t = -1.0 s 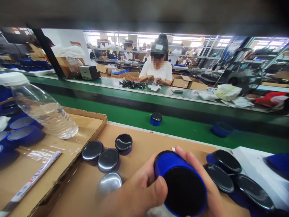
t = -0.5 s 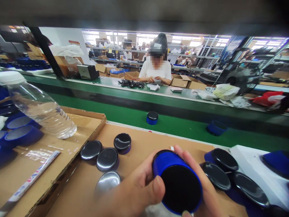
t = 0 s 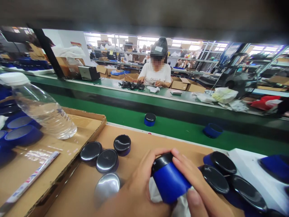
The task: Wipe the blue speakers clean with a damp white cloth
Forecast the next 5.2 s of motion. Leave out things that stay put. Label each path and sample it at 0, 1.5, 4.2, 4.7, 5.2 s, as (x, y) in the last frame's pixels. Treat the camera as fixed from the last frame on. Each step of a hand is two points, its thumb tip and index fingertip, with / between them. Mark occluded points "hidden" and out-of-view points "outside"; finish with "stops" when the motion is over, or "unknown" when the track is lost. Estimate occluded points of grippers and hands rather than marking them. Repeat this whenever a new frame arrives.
blue speaker with black top: (171, 178) (176, 193) hidden outside hidden
left hand: (173, 208)/(174, 152) (168, 211)/(180, 164) unknown
right hand: (188, 187)/(177, 161) (178, 159)/(167, 166) unknown

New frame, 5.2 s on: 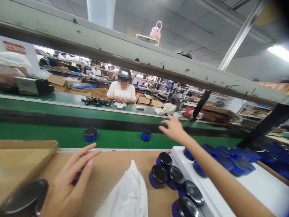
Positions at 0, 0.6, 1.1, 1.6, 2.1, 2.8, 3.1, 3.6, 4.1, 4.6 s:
blue speaker with black top: (146, 135) (101, 168) (116, 182) (119, 186) (117, 186) (119, 189) (119, 198) (127, 192) (123, 168) (126, 139)
blue speaker with black top: (77, 177) (77, 177) (77, 177) (77, 177) (77, 177) (77, 177) (77, 177) (81, 172) (85, 168) (99, 163)
right hand: (163, 124)/(164, 121) (106, 175)/(99, 147) (123, 184)/(127, 155) (130, 162)/(124, 148) (124, 176)/(115, 166) (127, 169)/(113, 176) (124, 173)/(117, 177) (131, 163)/(96, 187) (123, 166)/(123, 158) (122, 132)/(127, 129)

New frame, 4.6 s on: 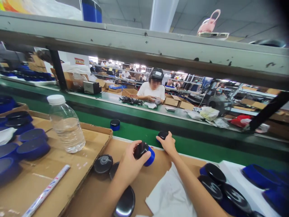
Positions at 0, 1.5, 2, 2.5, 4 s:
blue speaker with black top: (144, 153) (172, 174) (186, 194) (177, 190) (179, 197)
left hand: (147, 151)/(143, 143) (170, 188)/(171, 159) outside/(191, 184) (173, 200)/(179, 176) (167, 211)/(182, 183)
right hand: (160, 130)/(164, 128) (172, 181)/(174, 165) (187, 170)/(187, 183) (173, 183)/(175, 178) (191, 159)/(189, 164)

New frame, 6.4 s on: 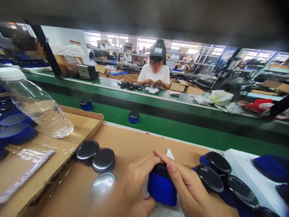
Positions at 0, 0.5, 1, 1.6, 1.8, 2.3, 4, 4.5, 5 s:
blue speaker with black top: (163, 185) (161, 185) (166, 183) (169, 186) (166, 190) (177, 197) (177, 184) (168, 170) (169, 176)
left hand: (158, 194)/(170, 168) (156, 191)/(169, 162) (156, 189)/(169, 153) (159, 184)/(171, 158) (166, 194)/(174, 164) (178, 212)/(184, 174) (178, 215)/(172, 158) (167, 192)/(164, 163) (172, 197)/(152, 158)
right hand: (166, 162)/(154, 151) (174, 172)/(162, 151) (175, 159)/(154, 149) (182, 164)/(154, 151) (185, 172)/(164, 148) (186, 152)/(170, 153) (190, 154)/(171, 159) (197, 172)/(168, 147) (172, 173)/(163, 154)

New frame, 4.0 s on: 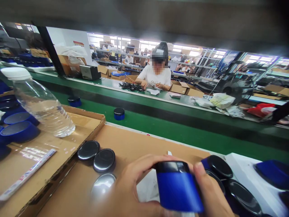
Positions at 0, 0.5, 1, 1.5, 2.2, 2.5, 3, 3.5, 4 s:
blue speaker with black top: (178, 186) (169, 173) (172, 180) (174, 182) (155, 157) (154, 129) (147, 124) stops
blue speaker with black top: (103, 187) (103, 187) (103, 187) (103, 187) (103, 187) (103, 187) (103, 187) (155, 173) (159, 169)
left hand: outside/(173, 161) (169, 195)/(165, 165) (173, 200)/(153, 159) (169, 189)/(168, 167) (124, 147)/(121, 141) (128, 148)/(124, 143) (120, 131)/(123, 125) (157, 209)/(161, 153) (152, 180)/(160, 149)
right hand: (191, 157)/(172, 162) (199, 176)/(169, 149) (173, 175)/(164, 156) (188, 158)/(168, 172) (156, 155)/(169, 139) (153, 127)/(157, 121) outside/(115, 167) (165, 170)/(158, 154) (163, 173)/(159, 152)

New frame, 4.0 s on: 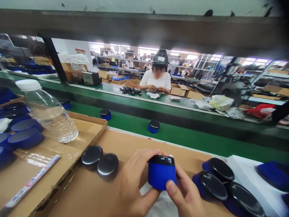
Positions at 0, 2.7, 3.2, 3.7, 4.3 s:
blue speaker with black top: (162, 172) outside outside stops
white cloth: (160, 204) (165, 196) (167, 199) (171, 216) (170, 204)
clear plastic water bottle: (49, 113) (49, 113) (49, 113) (56, 114) (110, 152)
left hand: (155, 184)/(162, 153) (107, 191)/(115, 194) unknown
right hand: (165, 176)/(161, 156) outside/(147, 213) (173, 164)/(172, 185) (173, 174)/(171, 177) (183, 174)/(177, 178)

